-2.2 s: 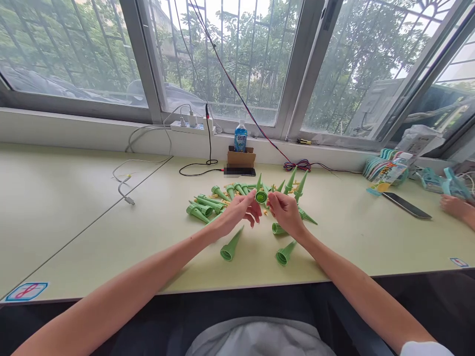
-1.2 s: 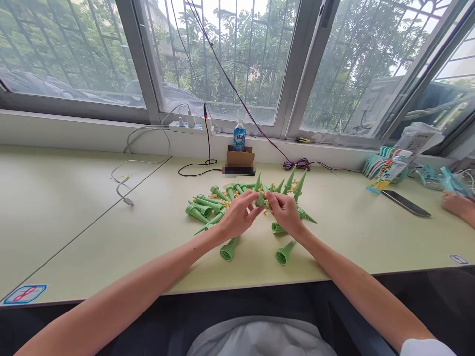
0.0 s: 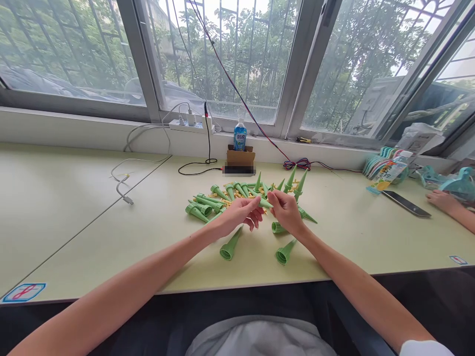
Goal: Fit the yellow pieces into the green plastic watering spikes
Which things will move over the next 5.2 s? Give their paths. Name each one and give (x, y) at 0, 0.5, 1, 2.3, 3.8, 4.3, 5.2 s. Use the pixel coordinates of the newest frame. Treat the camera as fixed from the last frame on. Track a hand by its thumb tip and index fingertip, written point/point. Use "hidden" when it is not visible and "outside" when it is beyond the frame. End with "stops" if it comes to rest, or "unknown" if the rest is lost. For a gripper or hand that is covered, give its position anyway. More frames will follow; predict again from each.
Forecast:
green plastic watering spike: (266, 204) (267, 211) (260, 216) stops
left hand: (263, 195)/(263, 216) (269, 206)/(260, 210) (266, 196)/(259, 206) (263, 196)/(263, 208) (260, 200)/(259, 207) stops
right hand: (268, 193)/(277, 207) (265, 195)/(274, 208) (263, 196)/(271, 211) (261, 201)/(269, 215) stops

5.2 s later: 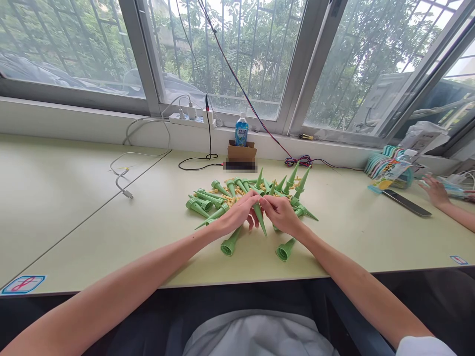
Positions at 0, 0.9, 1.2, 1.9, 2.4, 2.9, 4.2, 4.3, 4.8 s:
left hand: (262, 195)/(259, 204) (261, 198)/(260, 203) (261, 199)/(261, 204) (261, 199)/(262, 204) (260, 199)/(262, 206) (261, 199)/(261, 208) (259, 196)/(261, 197) (259, 196)/(261, 197) (264, 191)/(262, 191)
right hand: (260, 199)/(268, 213) (259, 200)/(269, 213) (259, 201)/(268, 215) (259, 202)/(266, 215) (259, 202)/(266, 215) (259, 201)/(266, 215) (260, 193)/(266, 214) (260, 192)/(265, 214) (266, 190)/(269, 209)

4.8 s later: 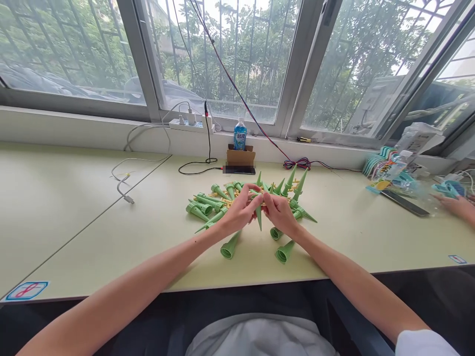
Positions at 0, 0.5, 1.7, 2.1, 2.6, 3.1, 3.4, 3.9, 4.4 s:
green plastic watering spike: (258, 211) (255, 210) (259, 198) (261, 194) (258, 198) (257, 197) (256, 196) (254, 202) (252, 196)
left hand: (263, 194)/(261, 194) (259, 191)/(258, 199) (260, 191)/(260, 193) (264, 199)/(262, 200) (261, 195)/(259, 207) (261, 196)/(257, 209) (261, 195)/(253, 210) (255, 208)/(249, 214) (256, 201)/(251, 195)
right hand: (264, 193)/(268, 211) (262, 198)/(266, 211) (266, 194)/(269, 208) (270, 191)/(273, 207) (264, 200)/(273, 211) (264, 201)/(273, 211) (262, 200)/(270, 211) (272, 189)/(269, 195) (267, 200)/(264, 198)

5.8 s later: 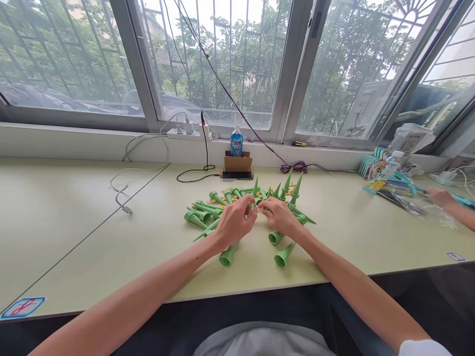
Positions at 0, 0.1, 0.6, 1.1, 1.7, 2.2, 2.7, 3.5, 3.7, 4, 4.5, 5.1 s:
left hand: (256, 209)/(255, 206) (256, 208)/(253, 197) (256, 213)/(255, 211) (259, 217)/(255, 221) (257, 211)/(255, 216) (258, 211)/(255, 216) (258, 210)/(255, 216) (258, 211)/(256, 216) (258, 211)/(255, 217) (259, 213)/(256, 219) (261, 216)/(257, 223) (261, 212)/(256, 219)

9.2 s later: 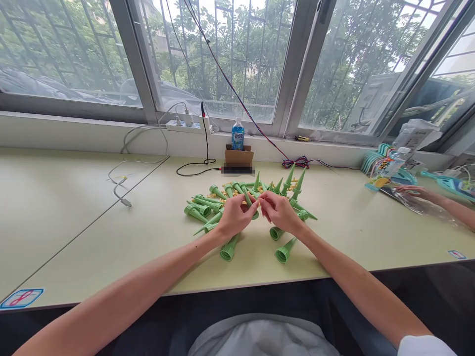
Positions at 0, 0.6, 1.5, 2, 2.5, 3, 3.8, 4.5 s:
left hand: (261, 204)/(255, 208) (262, 202)/(256, 207) (261, 202)/(257, 207) (262, 206)/(258, 209) (265, 211)/(260, 217) stops
right hand: (261, 200)/(260, 207) (260, 198)/(261, 206) (260, 198)/(262, 208) (258, 198)/(265, 212) (259, 200)/(265, 213) stops

